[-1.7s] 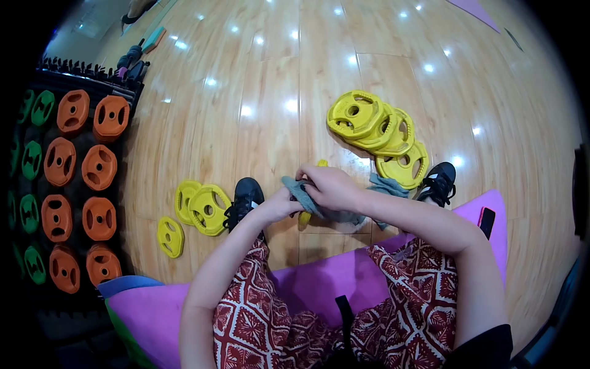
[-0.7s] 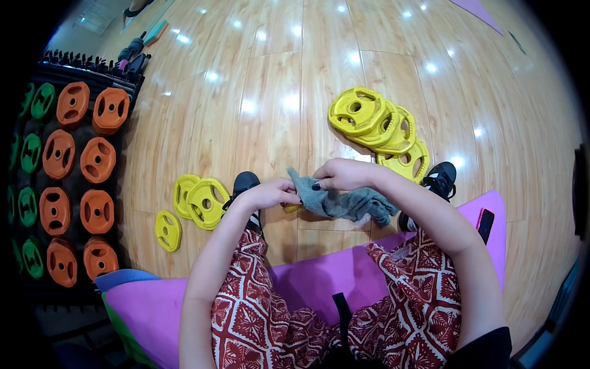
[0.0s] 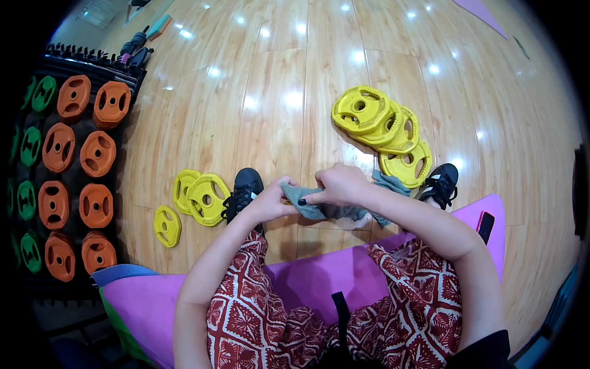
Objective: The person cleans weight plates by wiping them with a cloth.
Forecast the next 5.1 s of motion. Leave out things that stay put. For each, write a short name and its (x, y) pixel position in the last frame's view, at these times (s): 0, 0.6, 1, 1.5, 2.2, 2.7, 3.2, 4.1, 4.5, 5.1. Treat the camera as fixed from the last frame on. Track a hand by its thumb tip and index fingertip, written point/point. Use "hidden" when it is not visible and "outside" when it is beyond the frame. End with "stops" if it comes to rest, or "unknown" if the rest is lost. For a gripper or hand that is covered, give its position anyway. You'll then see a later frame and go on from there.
yellow weight plate: (287, 199) (294, 196) (288, 198) (286, 195) (290, 190) (288, 189) (286, 185) stops
gray-green cloth: (334, 209) (337, 200) (336, 209) (334, 207) (340, 201) (338, 198) stops
left hand: (302, 210)/(296, 192) (300, 204)/(303, 193) (299, 211)/(303, 199) (299, 202)/(300, 189) (296, 197)/(303, 190) (286, 194)/(296, 183) (281, 190)/(292, 182) (294, 180)/(291, 177) stops
right hand: (309, 201)/(328, 189) (324, 189)/(321, 189) (314, 198)/(328, 189) (310, 192)/(324, 184) (330, 180)/(326, 179) (329, 179)/(319, 179) (329, 180)/(323, 181) (324, 172)/(331, 174) (319, 173)/(333, 172) (314, 177)/(329, 174)

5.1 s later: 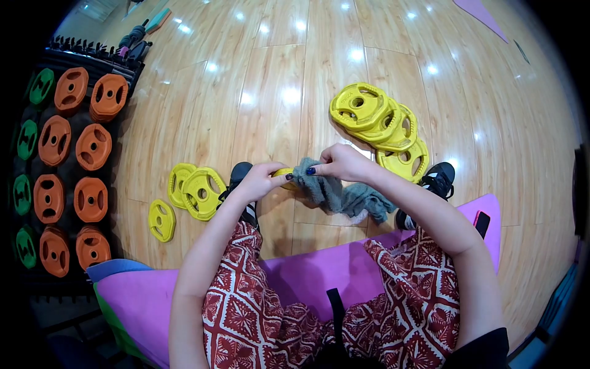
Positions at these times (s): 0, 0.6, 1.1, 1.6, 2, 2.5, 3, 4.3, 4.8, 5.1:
yellow weight plate: (286, 178) (272, 178) (280, 175) (290, 184) (291, 194) (287, 187) (290, 184) (293, 189) stops
gray-green cloth: (333, 193) (327, 193) (334, 193) (334, 205) (336, 211) (336, 203) (337, 201) (341, 204) stops
left hand: (289, 178)/(289, 173) (273, 180)/(278, 178) (276, 180)/(277, 176) (300, 192)/(293, 182) (301, 202)/(294, 194) (294, 198)/(294, 189) (287, 195)/(288, 187) (287, 199)/(282, 193) (293, 200)/(286, 194) (297, 200)/(292, 193)
right hand: (311, 171)/(326, 169) (312, 176)/(303, 170) (323, 174)/(314, 171) (302, 184)/(315, 182) (307, 193)/(307, 187) (310, 187)/(302, 180) (313, 186)/(305, 176) (316, 195)/(300, 186) (309, 190)/(317, 186) (308, 194)/(324, 184)

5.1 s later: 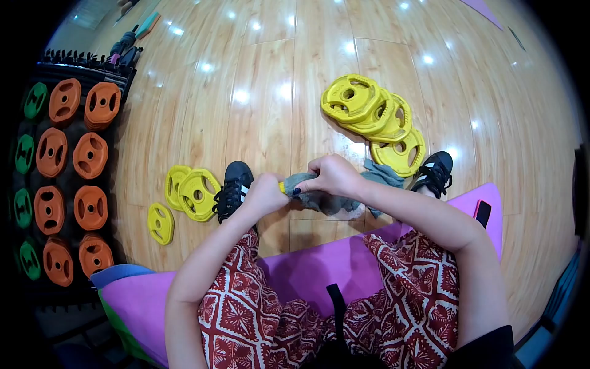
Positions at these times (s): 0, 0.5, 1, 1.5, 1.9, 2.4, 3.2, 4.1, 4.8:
left hand: (290, 197)/(285, 190) (297, 197)/(288, 191) (289, 194)/(281, 189) (286, 194)/(280, 188) (294, 190)/(285, 187) (301, 188)/(290, 186) (280, 194)/(276, 188) (273, 191)/(271, 185) (270, 193)/(266, 189)
right hand: (300, 190)/(316, 180) (293, 192)/(320, 181) (309, 183)/(304, 181) (302, 178)/(306, 177) (301, 179)/(318, 176) (292, 183)/(324, 175) (304, 181)/(306, 177) (298, 175)/(300, 174) (303, 184)/(301, 179)

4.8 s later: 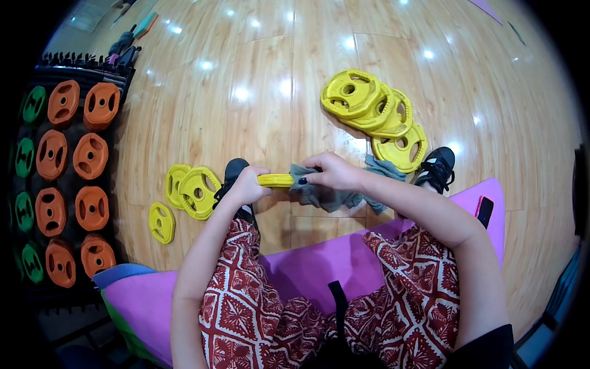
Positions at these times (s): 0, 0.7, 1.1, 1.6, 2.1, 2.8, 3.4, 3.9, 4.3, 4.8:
yellow weight plate: (279, 180) (282, 179) (277, 182) (280, 180) (278, 180) (291, 182) (281, 179) (283, 179) (291, 176) (281, 179)
left hand: (270, 191)/(266, 186) (283, 187)/(280, 182) (278, 190)/(275, 186) (268, 192)/(264, 187) (271, 183)/(266, 167) (281, 186)/(281, 175) (280, 182)/(277, 173) (281, 185)/(280, 173) stops
right hand: (303, 181)/(301, 176) (298, 184)/(316, 169) (299, 181)/(307, 174) (307, 180)/(293, 175) (304, 184)/(300, 182) (311, 194)/(312, 178) (284, 175)/(284, 161) (295, 176)/(298, 164) (303, 181)/(301, 182) (290, 176)/(292, 163)

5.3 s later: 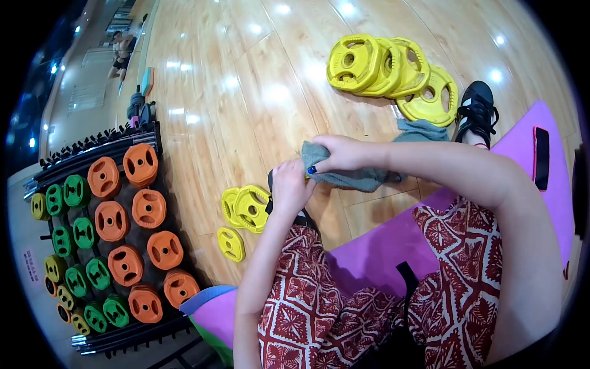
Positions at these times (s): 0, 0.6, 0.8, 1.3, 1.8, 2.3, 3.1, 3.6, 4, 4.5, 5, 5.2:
yellow weight plate: (308, 175) (311, 174) (311, 173) (312, 172) (313, 171) (305, 174) (312, 171) (313, 169) (321, 182) (331, 178) (322, 185) (312, 189)
gray-green cloth: (356, 177) (362, 176) (363, 176) (358, 179) (366, 174) (359, 178) (368, 175) (368, 173) (377, 174) (382, 185) (412, 139) (356, 191)
left hand: (313, 177)/(307, 165) (315, 181)/(307, 170) (315, 177)/(308, 170) (314, 178)/(309, 171) (315, 178)/(308, 169) (311, 180)/(304, 172) (317, 177)/(308, 171) (303, 179)/(295, 171) (313, 189)/(309, 180) (320, 190)/(312, 174) (322, 194)/(316, 181) (326, 193)/(318, 178)
right hand: (315, 173)/(312, 157) (328, 173)/(325, 168) (330, 172)/(327, 164) (317, 176)/(330, 166) (336, 172)/(321, 154) (322, 173)/(330, 157) (334, 173)/(323, 158) (351, 162)/(337, 157) (353, 174)/(345, 173) (372, 181)/(358, 175) (354, 186)/(349, 178) (318, 187)/(317, 172)

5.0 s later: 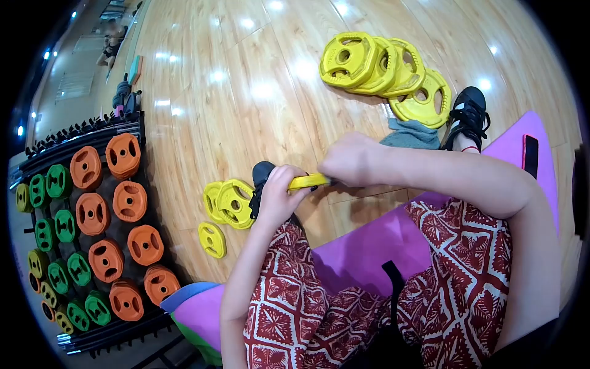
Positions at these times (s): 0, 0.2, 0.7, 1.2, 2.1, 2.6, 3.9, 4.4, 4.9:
yellow weight plate: (310, 181) (300, 184) (299, 181) (302, 181) (296, 175) (295, 178) hidden (296, 179) (299, 180)
gray-green cloth: (406, 138) (346, 188) (347, 185) (345, 188) (342, 183) stops
left hand: (310, 190)/(304, 176) (313, 189)/(306, 173) (312, 189)/(304, 173) (303, 175)/(301, 171) (289, 162)/(286, 171) (290, 164)/(285, 174) (292, 166)/(290, 176) (294, 164)/(292, 172) (295, 164)/(293, 172)
right hand: (344, 183)/(339, 175) (307, 183)/(307, 167) (312, 181)/(322, 179) (313, 180)/(316, 179) (315, 175)/(311, 174) (304, 176)/(309, 174) (305, 177)/(313, 175) (311, 174)/(315, 175) (310, 173)/(312, 176)

